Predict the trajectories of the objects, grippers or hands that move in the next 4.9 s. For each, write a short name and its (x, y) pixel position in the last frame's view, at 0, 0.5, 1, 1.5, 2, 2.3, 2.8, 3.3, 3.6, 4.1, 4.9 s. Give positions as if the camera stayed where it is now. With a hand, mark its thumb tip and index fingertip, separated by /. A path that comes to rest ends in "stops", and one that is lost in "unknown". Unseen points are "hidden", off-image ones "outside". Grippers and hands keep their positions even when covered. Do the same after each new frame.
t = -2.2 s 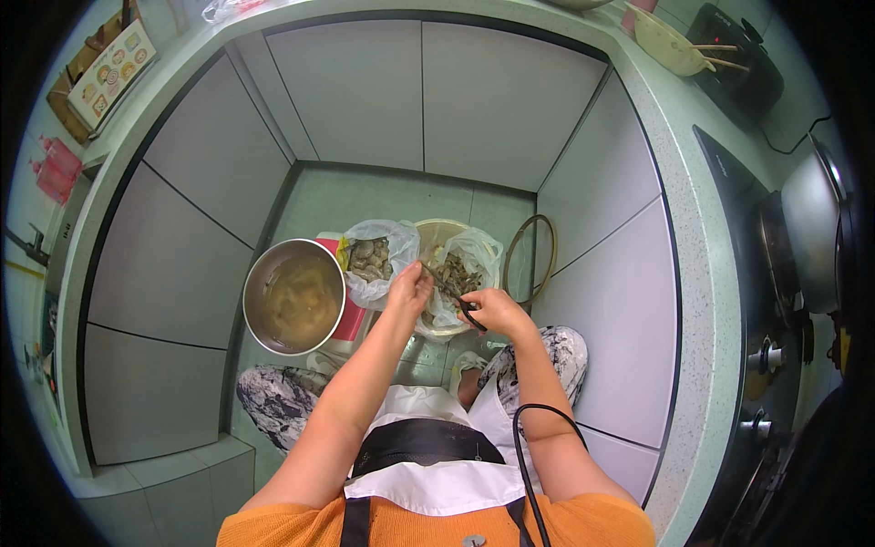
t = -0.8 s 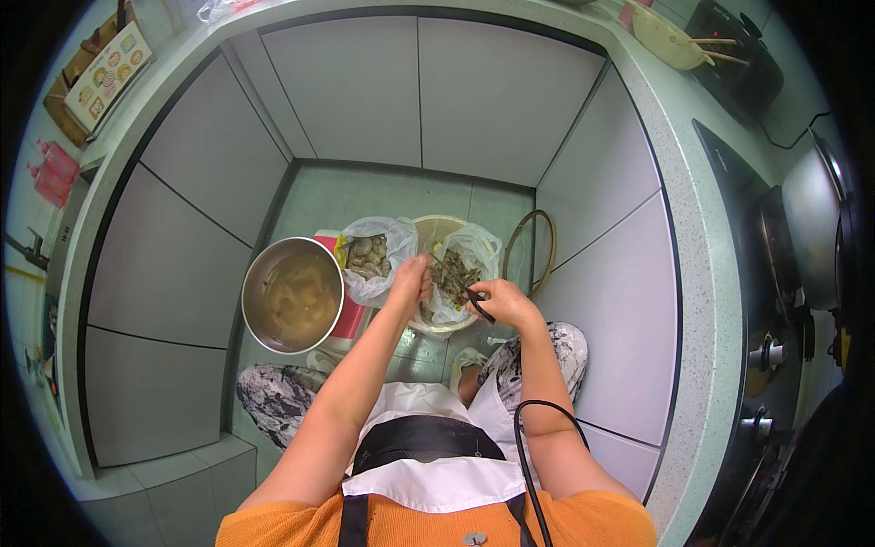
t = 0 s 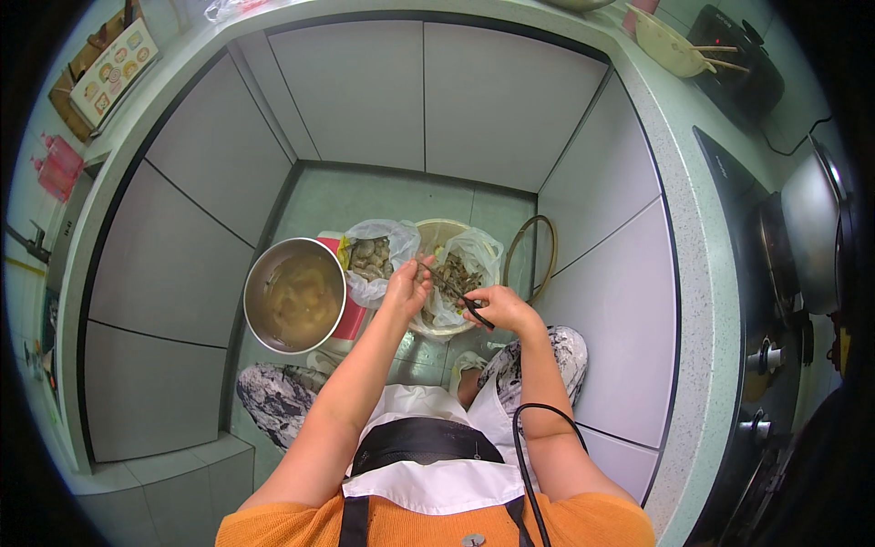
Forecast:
black scissors: (459, 298) (457, 293) (456, 290) (458, 287) (457, 287) (461, 297) (468, 302) (467, 303) (459, 269) (443, 243) (462, 243)
raw gray shrimp: (424, 267) (426, 270) (425, 269) (423, 266) (434, 273) (436, 275) (446, 288) (432, 295) (421, 279) (437, 273) (446, 270)
left hand: (412, 259)/(420, 257) (415, 260)/(424, 258) (415, 260)/(422, 256) (414, 261)/(419, 261) (429, 266)/(431, 268) (435, 269)/(437, 270) (446, 281)/(447, 283) (428, 286)/(431, 279) (413, 276)/(413, 271) (426, 273)/(431, 265) (435, 276)/(438, 269)
right hand: (465, 315)/(463, 306) (466, 312)/(467, 303) (465, 313)/(467, 293) (466, 310)/(467, 293) (460, 309)/(466, 301) (463, 310)/(470, 310) (467, 314)/(481, 323) (470, 305)/(473, 306) (459, 292)/(464, 287) (447, 280)/(453, 249) (450, 274)/(451, 254)

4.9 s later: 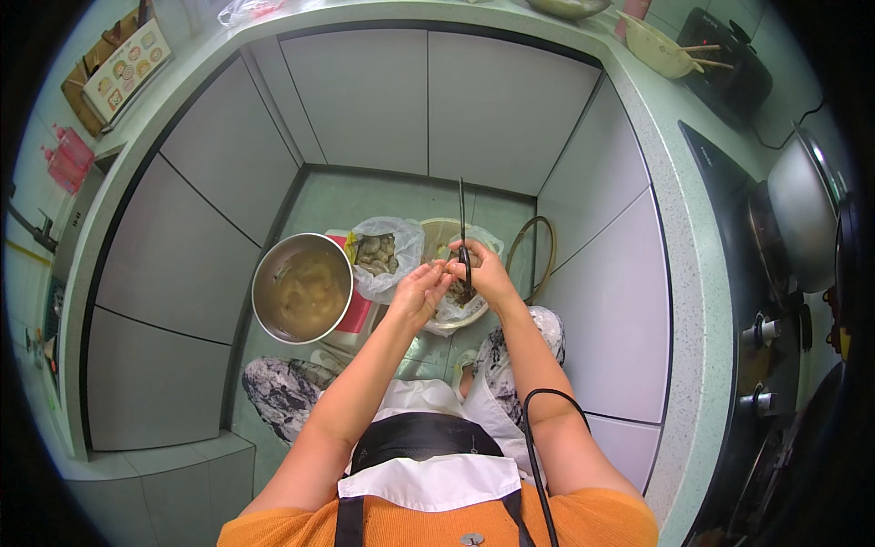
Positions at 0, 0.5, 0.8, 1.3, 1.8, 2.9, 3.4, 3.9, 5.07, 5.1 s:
black scissors: (463, 235) (465, 239) (460, 243) (456, 256) (448, 256) (451, 273) stops
raw gray shrimp: (448, 261) (441, 262) (441, 260) (432, 261) (417, 265) (416, 242) (415, 241) (415, 235) stops
left hand: (437, 267)/(441, 262) (423, 262)/(429, 255) (423, 260)/(430, 256) (415, 256)/(423, 253) (400, 254)/(410, 250) (404, 237)/(411, 224) (400, 232)/(413, 234) (402, 224)/(417, 225) (401, 219)/(424, 215) (401, 219)/(423, 215)
right hand: (452, 264)/(453, 246) (451, 268)/(455, 246) (451, 270)/(454, 249) (457, 280)/(452, 264) (456, 283)/(447, 271) (469, 286)/(457, 298) (460, 290)/(452, 296) (454, 292)/(449, 295) stops

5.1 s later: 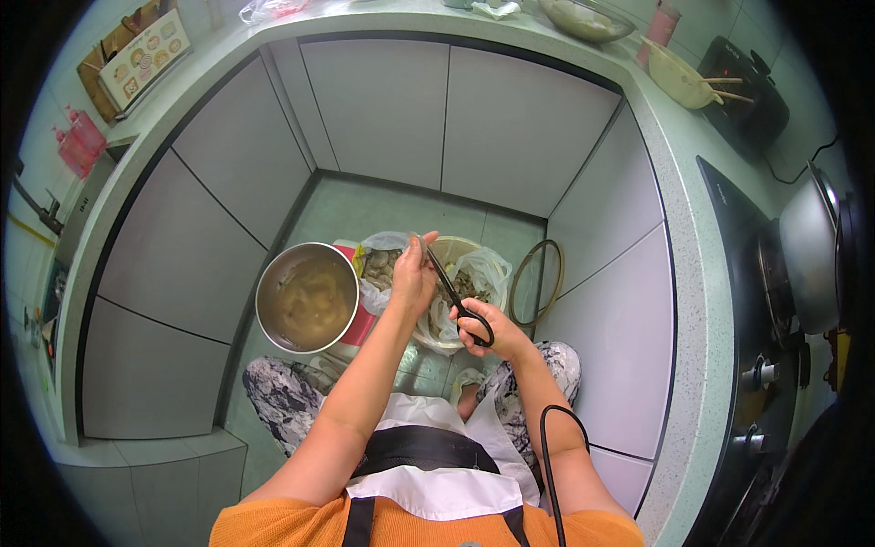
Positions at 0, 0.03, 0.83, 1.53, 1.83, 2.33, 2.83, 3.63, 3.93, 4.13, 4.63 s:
left hand: (414, 237)/(436, 234) (413, 237)/(435, 234) (421, 243)/(438, 244) (424, 240)/(442, 241) (423, 244)/(439, 243) (417, 245)/(432, 245) (416, 245)/(431, 246) (426, 245)/(441, 254) (423, 243)/(441, 250) (418, 243)/(434, 246) (417, 241)/(431, 249)

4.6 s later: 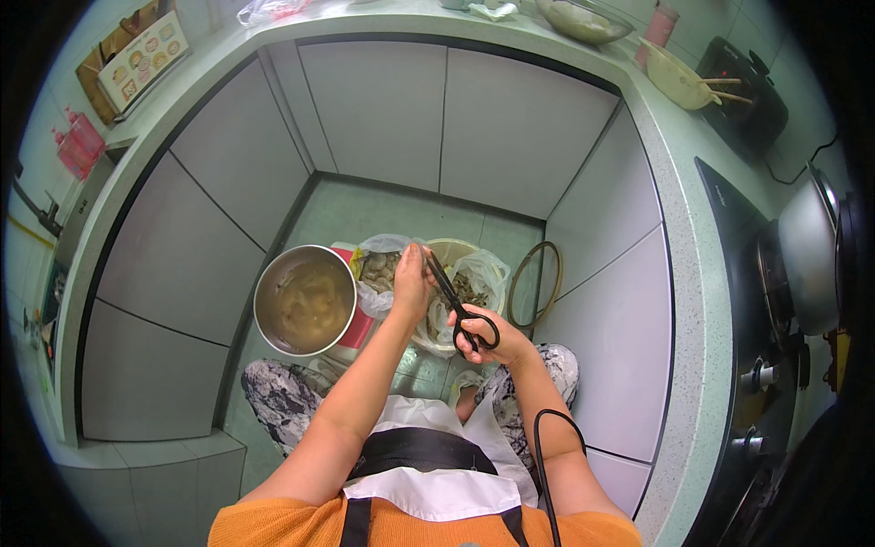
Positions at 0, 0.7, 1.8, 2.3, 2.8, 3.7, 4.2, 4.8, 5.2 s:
black scissors: (453, 299) (451, 296) (456, 296) (458, 296) (460, 297) (472, 283) (454, 268) (409, 282) (389, 273)
raw gray shrimp: (424, 256) (424, 255) (429, 260) (431, 263) (432, 265) (429, 278) (422, 294) (364, 314) (353, 313)
left hand: (413, 244)/(428, 252) (418, 243)/(432, 254) (424, 249)/(434, 262) (427, 255)/(429, 271) (430, 257)/(432, 273) (423, 262)/(434, 281) (402, 276)/(414, 283) (348, 304)/(359, 298) (338, 305)/(346, 299)
right hand: (465, 321)/(454, 324) (460, 324)/(455, 323) (466, 323)/(459, 321) (469, 321)/(461, 321) (471, 320)/(463, 320) (470, 300)/(469, 302) (444, 299)/(454, 278) (415, 302)/(424, 289) (399, 292)/(403, 282)

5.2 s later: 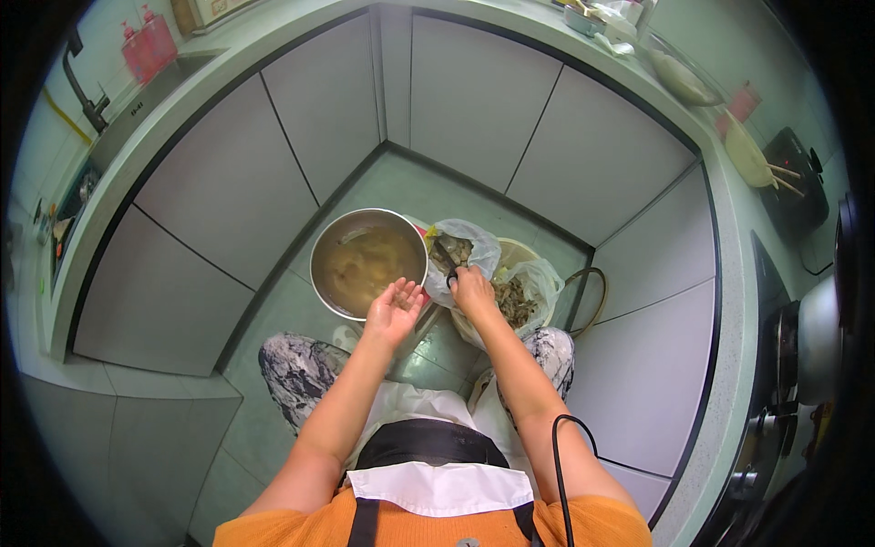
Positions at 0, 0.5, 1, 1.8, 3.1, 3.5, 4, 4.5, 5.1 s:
raw gray shrimp: (406, 295) (415, 287) (479, 283) (524, 280) (510, 270) (509, 270) (512, 271) (510, 275) (516, 281)
left hand: (391, 283)/(402, 278) (402, 276)/(412, 268) (468, 276)/(474, 265) (513, 273)/(514, 263) (508, 282)/(517, 272) (510, 279)/(515, 270) (509, 282)/(519, 277) (509, 284)/(516, 281) (511, 292)/(517, 291)
right hand: (455, 283)/(460, 273) (458, 282)/(459, 271) (501, 287)/(504, 280) (535, 290)/(538, 281) (521, 288)/(525, 277) (521, 288)/(524, 277) (522, 286)/(523, 279) (521, 290)/(524, 283) (524, 293)/(525, 289)

